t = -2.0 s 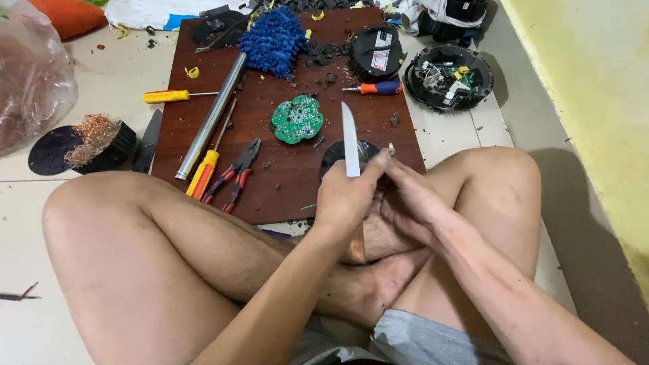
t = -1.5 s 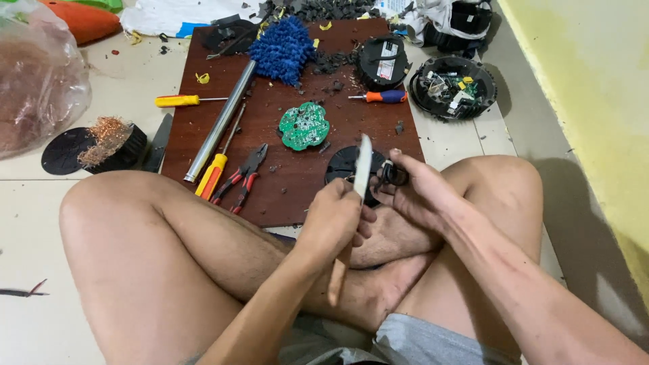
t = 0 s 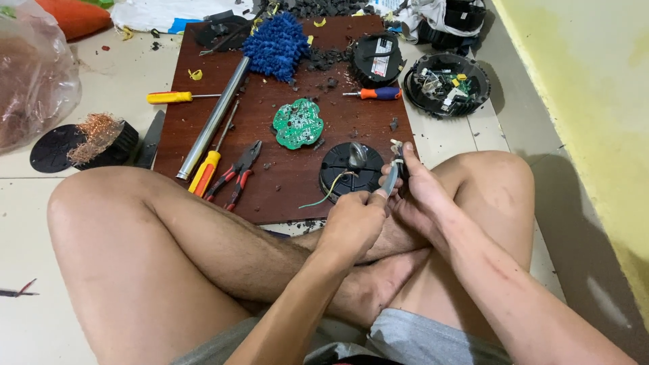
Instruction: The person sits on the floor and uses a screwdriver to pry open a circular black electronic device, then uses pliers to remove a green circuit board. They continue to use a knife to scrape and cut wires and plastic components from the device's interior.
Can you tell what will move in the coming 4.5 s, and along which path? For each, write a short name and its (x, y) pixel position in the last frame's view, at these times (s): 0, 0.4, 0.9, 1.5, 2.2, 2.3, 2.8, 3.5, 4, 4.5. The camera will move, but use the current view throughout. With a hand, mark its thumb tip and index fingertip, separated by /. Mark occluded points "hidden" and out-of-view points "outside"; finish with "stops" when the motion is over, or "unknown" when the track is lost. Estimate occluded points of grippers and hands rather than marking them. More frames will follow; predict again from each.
wooden-handled knife: (372, 215) (383, 222) (385, 223) (389, 233) (388, 229) (385, 229) (390, 224) (406, 237) (385, 236) (400, 221)
black wire bundle with white connectors: (401, 167) (401, 169) (405, 171) (402, 164) (400, 161) (400, 160) (418, 163) (419, 165) (413, 172) (420, 169)
left hand: (384, 197)/(385, 210) (396, 194)/(399, 210) (392, 189)/(393, 208) (390, 173)/(398, 197) (383, 167)/(394, 193) (383, 164)/(396, 194) (405, 189)/(404, 210) (406, 179)/(413, 198) (404, 178)/(394, 187) (409, 185)/(416, 218)
right hand: (411, 142)/(398, 162) (412, 140)/(399, 161) (413, 142)/(404, 158) (411, 144)/(397, 159) (401, 143)/(391, 159) (409, 143)/(397, 148) (421, 138)/(419, 165) (420, 137)/(421, 161) (414, 150)/(412, 171) (416, 142)/(418, 166)

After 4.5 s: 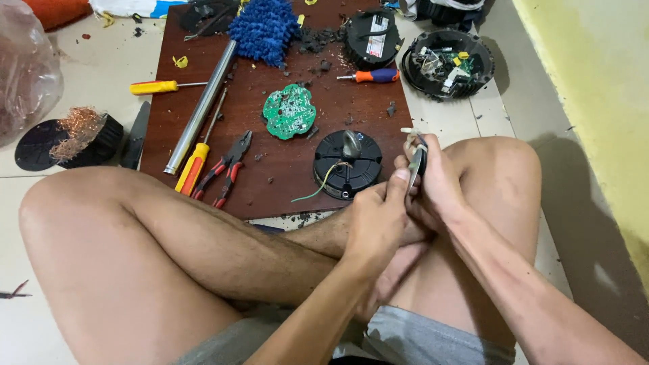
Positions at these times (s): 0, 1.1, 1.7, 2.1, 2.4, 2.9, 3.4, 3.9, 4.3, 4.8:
wooden-handled knife: (399, 213) (389, 215) (399, 232) (385, 235) (356, 230) (385, 216) (395, 233) (352, 243) (359, 232) (363, 211)
black wire bundle with white connectors: (420, 156) (418, 163) (414, 161) (409, 165) (403, 167) (413, 163) (408, 161) (374, 168) (395, 154) (410, 153)
left hand: (407, 174)/(416, 209) (409, 169)/(411, 205) (406, 172)/(400, 189) (397, 170)/(389, 191) (375, 172)/(375, 205) (402, 170)/(406, 204) (394, 171)/(396, 189) (357, 181)/(350, 194) (378, 166)/(369, 184) (383, 161)/(384, 197)
right hand: (415, 127)/(417, 153) (409, 131)/(417, 163) (405, 136)/(403, 161) (401, 146)/(397, 176) (391, 149)/(395, 184) (406, 134)/(411, 166) (407, 141)/(393, 174) (383, 143)/(390, 182) (400, 128)/(412, 170) (410, 129)/(401, 147)

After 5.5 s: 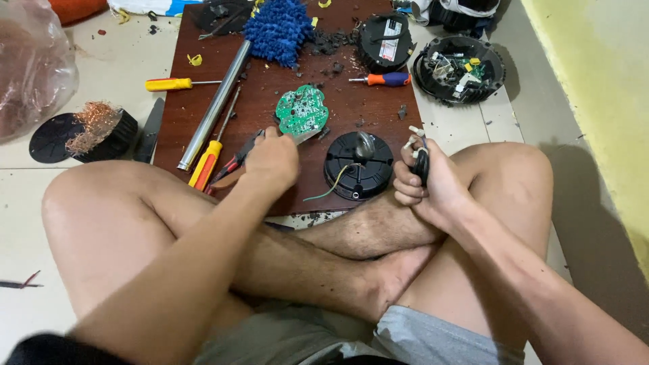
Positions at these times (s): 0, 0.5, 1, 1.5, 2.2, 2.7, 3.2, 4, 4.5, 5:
wooden-handled knife: (269, 159) (277, 157) (363, 192) (366, 195) (364, 203) (369, 207) (371, 208) (353, 213) (352, 215) (356, 225)
black wire bundle with white connectors: (421, 163) (402, 149) (410, 155) (410, 155) (405, 160) (408, 160) (409, 160) (418, 168) (404, 169) (401, 166)
left hand: (286, 158)/(282, 148) (297, 141)/(297, 145) (391, 171)/(391, 200) (379, 175)/(375, 190) (379, 181)/(380, 206) (382, 185)/(380, 206) (385, 188)/(382, 209) (387, 182)/(371, 203) (391, 200)/(369, 198) (378, 199)/(363, 212)
right hand: (413, 137)/(419, 162) (408, 131)/(398, 148) (414, 126)/(406, 151) (418, 125)/(414, 150) (414, 138)/(402, 144) (419, 138)/(405, 148) (419, 141)/(406, 149) (418, 143)/(411, 162) (411, 151)/(391, 170) (400, 145)/(403, 174)

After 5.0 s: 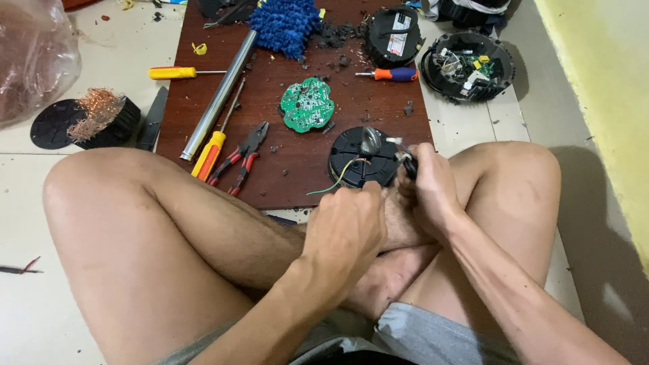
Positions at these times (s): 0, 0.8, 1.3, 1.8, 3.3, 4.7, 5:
wooden-handled knife: (360, 221) (376, 223) (385, 227) (386, 232) (388, 225) (266, 143) (279, 168)
black wire bundle with white connectors: (408, 163) (424, 160) (425, 163) (422, 164) (417, 164) (412, 197) (399, 185)
left hand: (384, 196)/(368, 208) (401, 195)/(401, 226) (405, 200)/(413, 225) (407, 198)/(412, 221) (398, 182)/(409, 205) (279, 89)/(281, 116) (292, 156)/(283, 153)
right hand: (407, 142)/(409, 171) (431, 136)/(424, 160) (427, 137)/(415, 154) (424, 140)/(414, 155) (421, 149)/(405, 163) (422, 170)/(412, 206) (408, 167)/(393, 191)

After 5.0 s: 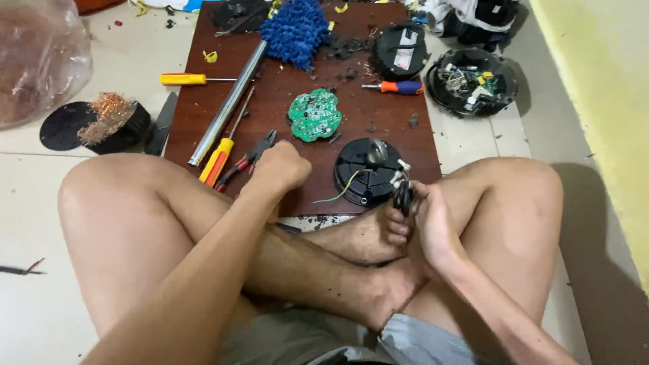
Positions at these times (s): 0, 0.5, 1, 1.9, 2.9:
black wire bundle with white connectors: (403, 194) (389, 181) (388, 185) (388, 155) (397, 171)
left hand: (297, 163)/(288, 160) (379, 178)/(373, 174) (383, 178)/(381, 186) (377, 163)/(365, 166) (337, 136)/(354, 149)
right hand: (412, 176)/(396, 199) (395, 183)/(384, 177) (393, 176)/(381, 181) (416, 151)/(415, 153) (400, 148)/(395, 152)

